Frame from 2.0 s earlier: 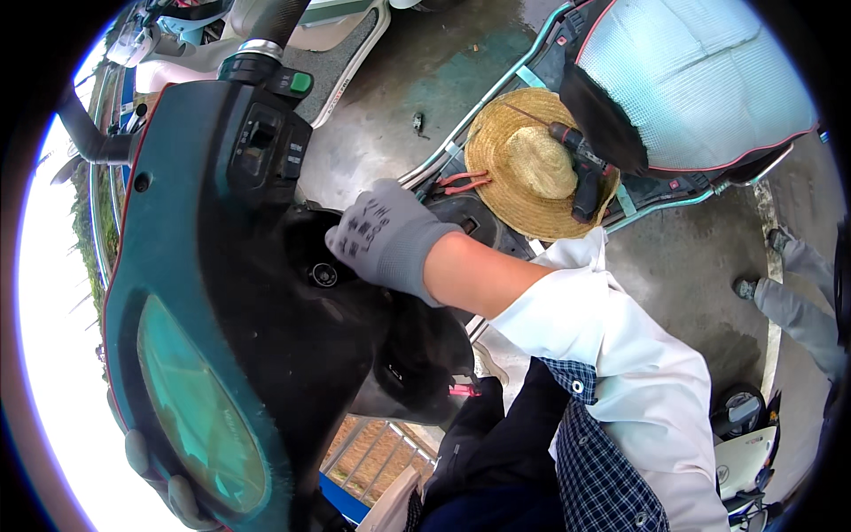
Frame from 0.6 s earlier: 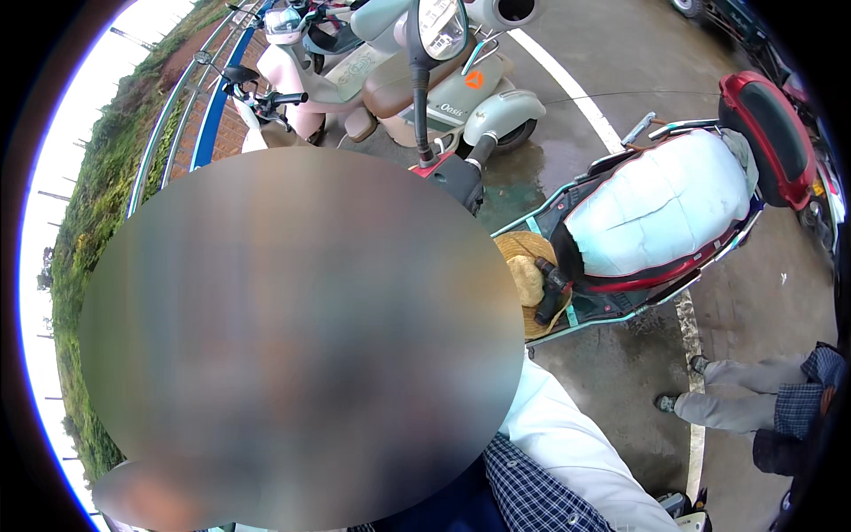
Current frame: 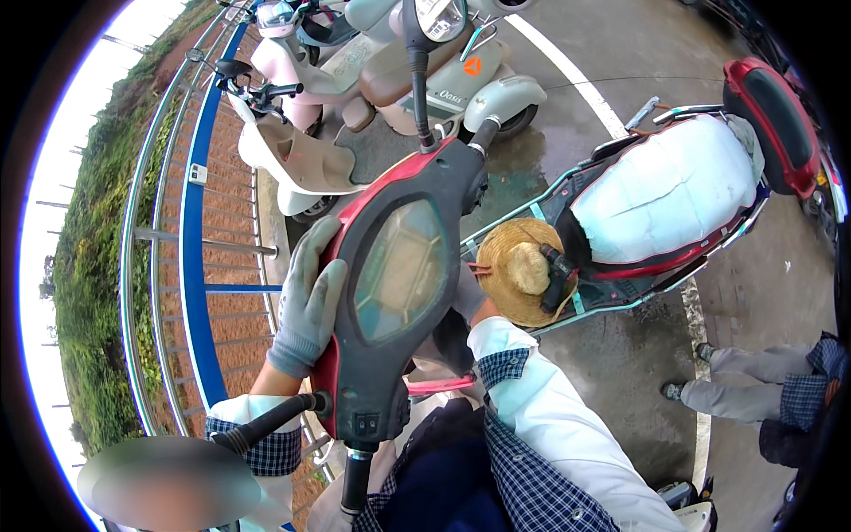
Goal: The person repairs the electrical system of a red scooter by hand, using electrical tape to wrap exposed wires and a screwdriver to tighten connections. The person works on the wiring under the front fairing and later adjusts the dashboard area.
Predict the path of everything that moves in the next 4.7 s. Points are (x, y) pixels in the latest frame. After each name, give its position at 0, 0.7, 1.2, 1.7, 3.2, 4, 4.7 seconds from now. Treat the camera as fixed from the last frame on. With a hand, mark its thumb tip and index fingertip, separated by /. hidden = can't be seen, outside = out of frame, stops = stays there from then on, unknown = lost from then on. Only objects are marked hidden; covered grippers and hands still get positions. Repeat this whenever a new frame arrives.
right hand: (437, 253)/(424, 252) (436, 247)/(422, 250) (432, 252)/(420, 253) (430, 257)/(420, 255) (434, 248)/(420, 252) (492, 288)/(487, 292) (557, 422)/(562, 418)

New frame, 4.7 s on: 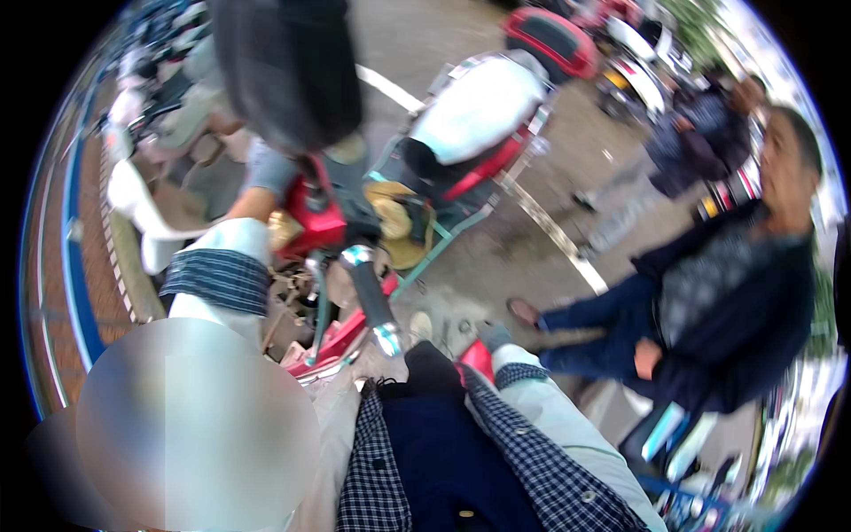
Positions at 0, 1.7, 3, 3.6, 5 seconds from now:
green and black screwdriver: hidden (398, 153) (583, 168) (631, 205) (561, 144)
left hand: (323, 136)/(313, 125) (329, 140)/(289, 120) (286, 141)/(267, 133) (443, 245)/(434, 249) (551, 120)/(549, 108)
right hand: (489, 331)/(491, 328) (448, 270)/(447, 270) (544, 239)/(545, 239) (588, 263)/(590, 268) (552, 149)/(549, 151)

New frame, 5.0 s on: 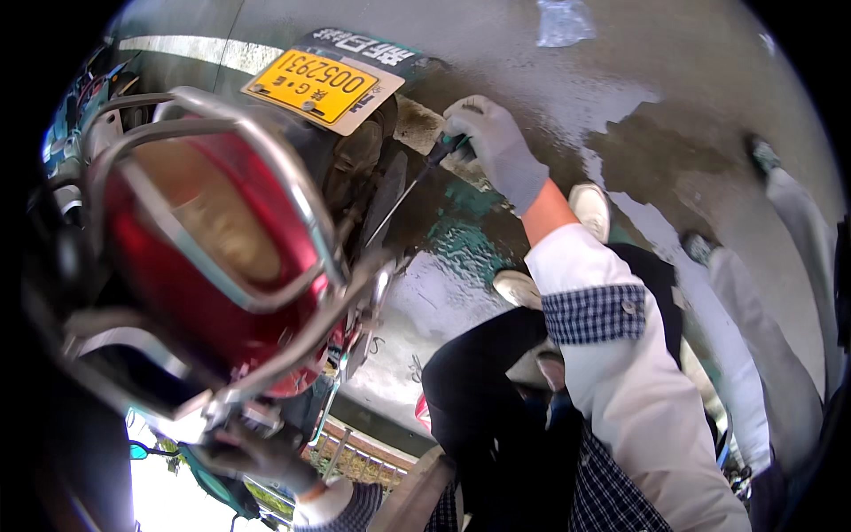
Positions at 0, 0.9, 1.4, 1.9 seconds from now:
green and black screwdriver: (428, 165) (361, 223) (320, 269) hidden
left hand: (228, 418)/(198, 427) (199, 428)/(172, 433) (213, 442)/(186, 437) (244, 458)/(207, 469)
right hand: (452, 115)/(449, 115) (391, 160)/(373, 156) (334, 237)/(318, 240) (383, 192)/(364, 184)

